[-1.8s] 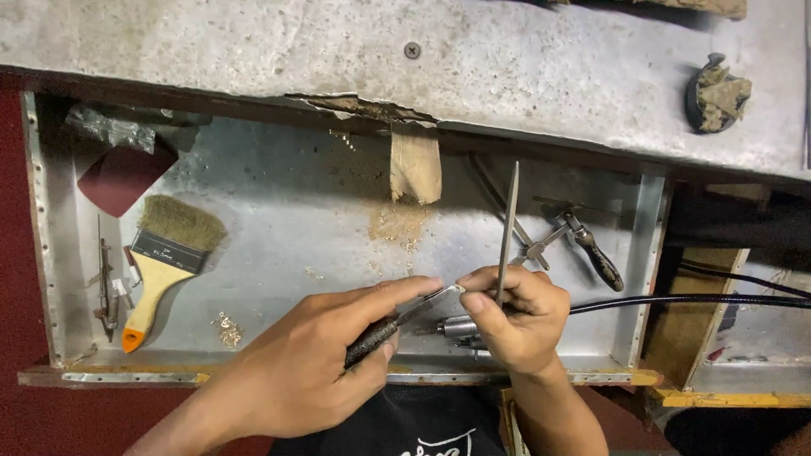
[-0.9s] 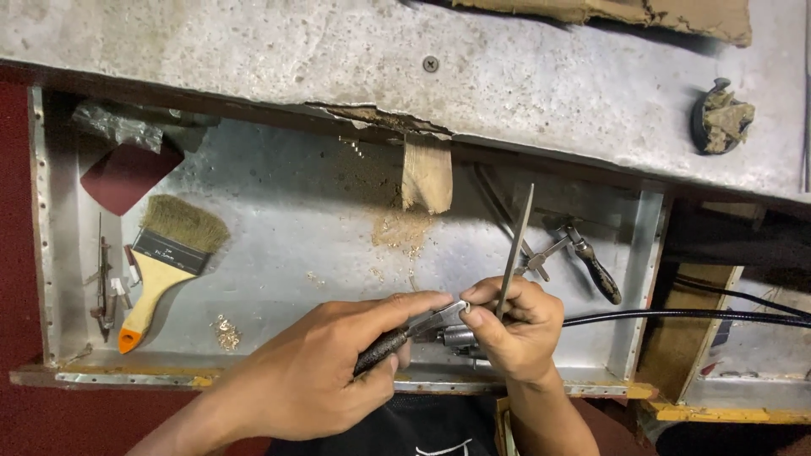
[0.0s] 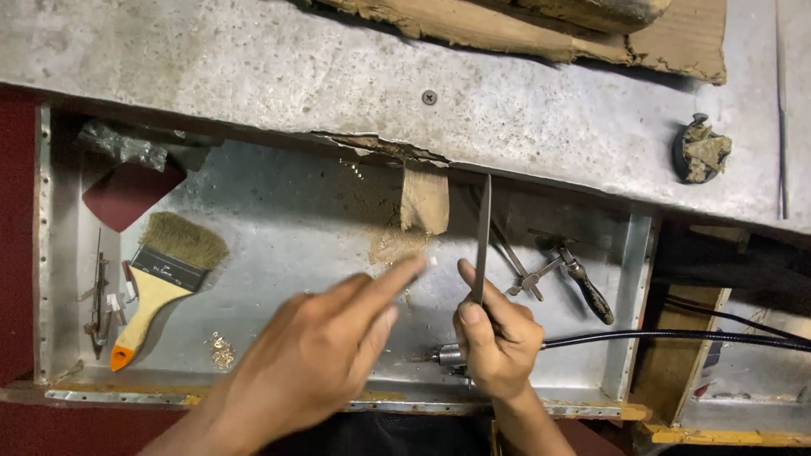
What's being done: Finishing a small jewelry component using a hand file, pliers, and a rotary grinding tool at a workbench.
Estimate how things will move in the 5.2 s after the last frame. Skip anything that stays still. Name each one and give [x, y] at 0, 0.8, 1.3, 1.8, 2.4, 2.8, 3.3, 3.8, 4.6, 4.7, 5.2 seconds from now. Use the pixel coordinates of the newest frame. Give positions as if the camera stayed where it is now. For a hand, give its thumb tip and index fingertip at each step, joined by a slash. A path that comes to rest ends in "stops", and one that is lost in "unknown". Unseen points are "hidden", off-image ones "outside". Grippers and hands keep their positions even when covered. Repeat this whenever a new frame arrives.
long metal hand file: [482, 260] [449, 278] [454, 284] [449, 268] [451, 249] [453, 248] [448, 288] [448, 276] [489, 251] [486, 257] [468, 260]
red-handled pliers: hidden hidden hidden hidden hidden hidden hidden hidden [383, 296] [393, 321] [397, 338]
tiny metal jewelry component: [432, 261] [422, 233] [420, 232] [415, 234] [419, 234] [419, 233] [421, 231] [421, 232] [435, 263] [445, 293] [459, 314]
left hand: [395, 320]/[422, 256] [382, 297]/[408, 230] [380, 292]/[408, 226] [376, 293]/[404, 228] [380, 294]/[408, 226] [380, 291]/[408, 224] [378, 291]/[408, 226] [380, 291]/[410, 225] [400, 310]/[429, 267] [403, 336]/[438, 291] [424, 374]/[434, 340]
right hand: [466, 307]/[468, 264] [446, 317]/[458, 277] [450, 318]/[463, 282] [444, 310]/[458, 272] [444, 299]/[459, 262] [448, 301]/[461, 264] [443, 330]/[458, 293] [445, 313]/[458, 271] [466, 300]/[477, 259] [461, 314]/[457, 283] [448, 329]/[438, 310]

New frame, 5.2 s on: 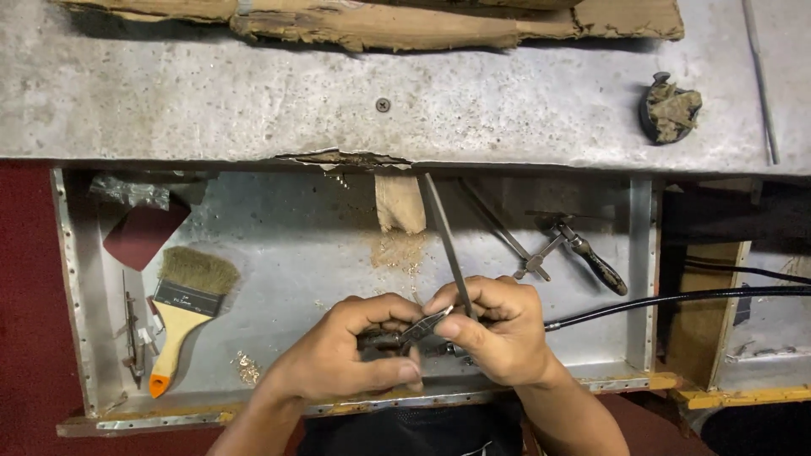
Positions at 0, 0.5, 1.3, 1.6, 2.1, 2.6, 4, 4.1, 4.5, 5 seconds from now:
long metal hand file: [452, 256] [479, 242] [443, 264] [450, 277] [418, 241] [434, 256] [424, 247] [445, 269] [447, 273] [433, 262]
red-handled pliers: [393, 339] [396, 344] [346, 262] [348, 263] [345, 261] stops
tiny metal jewelry component: [450, 309] [449, 293] [407, 232] stops
left hand: [421, 371]/[430, 337] [403, 371]/[425, 287] [350, 260]/[397, 233] [343, 258]/[398, 234] [338, 258]/[397, 231] [343, 254]/[396, 229] [340, 261]/[395, 229] [349, 259]/[397, 229] [346, 254]/[398, 230] [347, 254]/[397, 236]
right hand: [440, 326]/[431, 308] [452, 295]/[443, 280] [466, 313]/[465, 279] [471, 321]/[474, 291] [450, 290]/[445, 260] [453, 302]/[462, 272] [465, 288]/[449, 268] [469, 311]/[468, 286] [462, 314]/[467, 285] [462, 313]/[449, 268]

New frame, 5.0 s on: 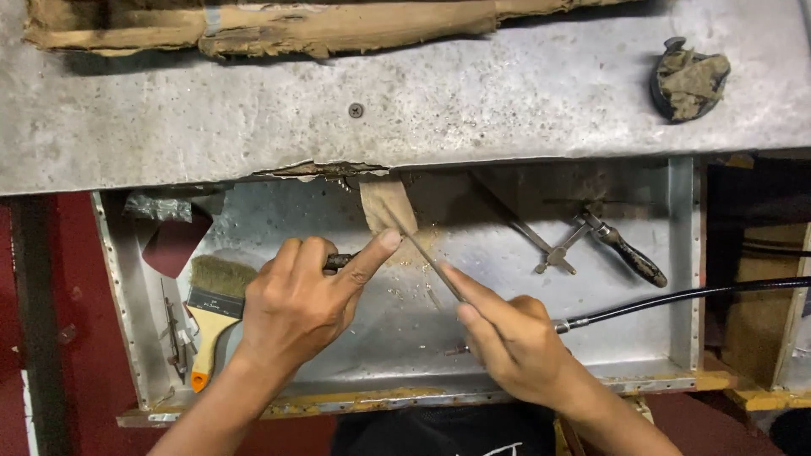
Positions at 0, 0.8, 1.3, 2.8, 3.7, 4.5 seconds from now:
long metal hand file: [431, 262] [415, 245] [443, 270] [477, 276] [407, 283] [482, 366]
red-handled pliers: [338, 262] [336, 264] [335, 265] [432, 409] [345, 370] [373, 393]
tiny metal jewelry component: [403, 237] [397, 237] [399, 234] [462, 334] [385, 356] [444, 414]
left hand: [346, 257]/[390, 238] [342, 259]/[386, 235] [338, 258]/[385, 234] [459, 416]/[448, 326] [349, 390]/[357, 367] [378, 407]/[388, 384]
right hand: [464, 314]/[448, 268] [446, 292]/[439, 263] [469, 313]/[468, 289] [489, 363]/[477, 304] [390, 362]/[391, 348] [453, 417]/[444, 422]

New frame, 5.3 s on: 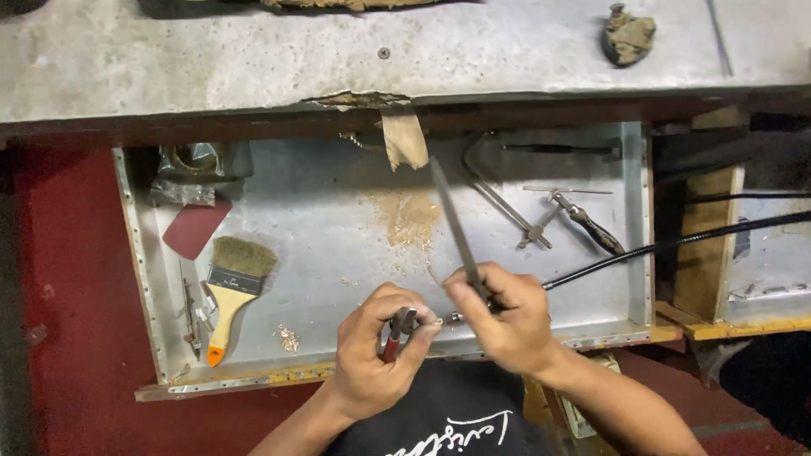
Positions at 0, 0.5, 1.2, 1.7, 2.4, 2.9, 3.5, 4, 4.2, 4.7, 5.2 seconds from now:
long metal hand file: [459, 238] [499, 280] [477, 270] [473, 277] [513, 233] [451, 208] [451, 211] [441, 202] [447, 204] [445, 205] [425, 186]
red-handled pliers: [399, 332] [386, 301] [389, 281] [388, 277] [404, 296] [351, 200] [354, 187] stops
tiny metal jewelry component: [438, 322] [434, 293] [428, 285] [425, 280] [454, 258] [407, 173] stops
left hand: [435, 327]/[424, 312] [421, 298]/[409, 273] [413, 283]/[413, 255] [410, 282]/[407, 243] [403, 314]/[436, 252] [351, 211]/[395, 173] [349, 183]/[404, 167] [341, 184]/[403, 165] stops
right hand: [452, 288]/[448, 290] [447, 301]/[449, 281] [464, 279]/[446, 260] [432, 286]/[433, 276] [461, 259]/[460, 251] [476, 250]/[476, 217] [485, 261]/[477, 228] [464, 256]/[467, 218] [475, 258]/[475, 224] [471, 259]/[471, 225] [458, 245]/[456, 206]

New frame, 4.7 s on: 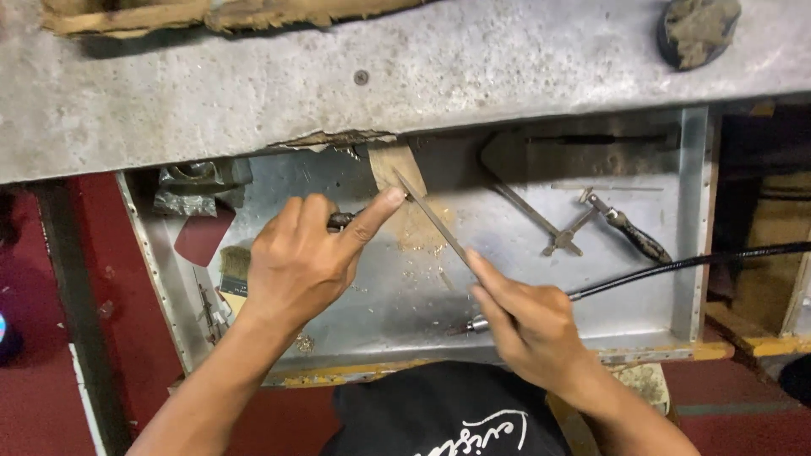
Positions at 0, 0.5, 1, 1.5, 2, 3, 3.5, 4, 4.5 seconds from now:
long metal hand file: [446, 234] [422, 213] [455, 243] [475, 233] [460, 260] [461, 241] [437, 216] [458, 242] [429, 212]
red-handled pliers: [340, 220] [339, 221] [342, 222] [404, 336] [409, 361] [341, 229] stops
tiny metal jewelry component: [407, 195] [404, 197] [410, 200] [447, 286] [463, 312] [409, 191] [408, 192] stops
left hand: [327, 216]/[395, 196] [330, 214]/[392, 198] [323, 214]/[394, 201] [423, 356]/[433, 282] [427, 378]/[448, 305] [346, 236]/[395, 190] [328, 233]/[396, 185] [308, 244]/[396, 189] [304, 244]/[392, 188]
right hand: [475, 295]/[474, 262] [460, 279]/[457, 240] [484, 297]/[482, 264] [465, 296]/[468, 270] [467, 310]/[457, 300] [496, 295]/[493, 260] [468, 269]/[467, 232] [486, 291]/[482, 257] [457, 261]/[456, 229]

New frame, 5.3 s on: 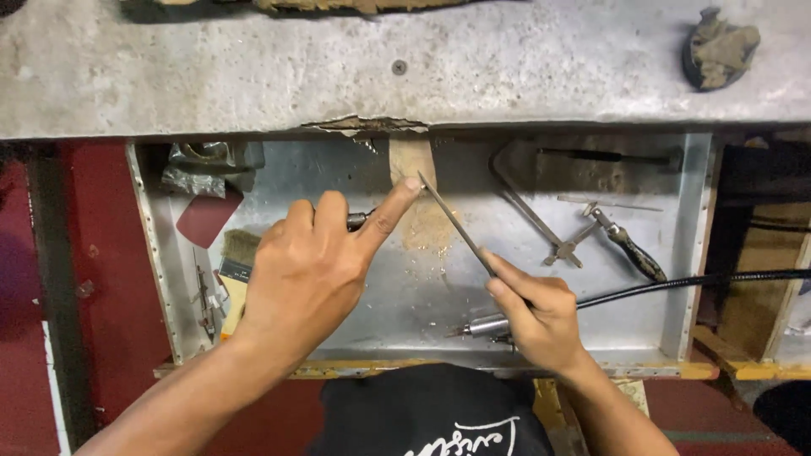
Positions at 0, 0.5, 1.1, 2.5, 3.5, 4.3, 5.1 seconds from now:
long metal hand file: [466, 238] [439, 208] [452, 223] [444, 208] [435, 211] [466, 230] [459, 217]
tiny metal jewelry component: [422, 185] [420, 188] [422, 187] [421, 189] [414, 194] [398, 188] [400, 185]
left hand: [318, 231]/[414, 182] [319, 230]/[411, 181] [320, 228]/[411, 183] [318, 227]/[414, 186] [322, 223]/[407, 192] [350, 232]/[396, 179] [369, 241]/[394, 179]
right hand: [492, 285]/[489, 252] [465, 261]/[466, 229] [469, 263]/[469, 228] [468, 253]/[461, 218] [466, 266]/[466, 232] [485, 284]/[485, 247] [477, 274]/[479, 238]

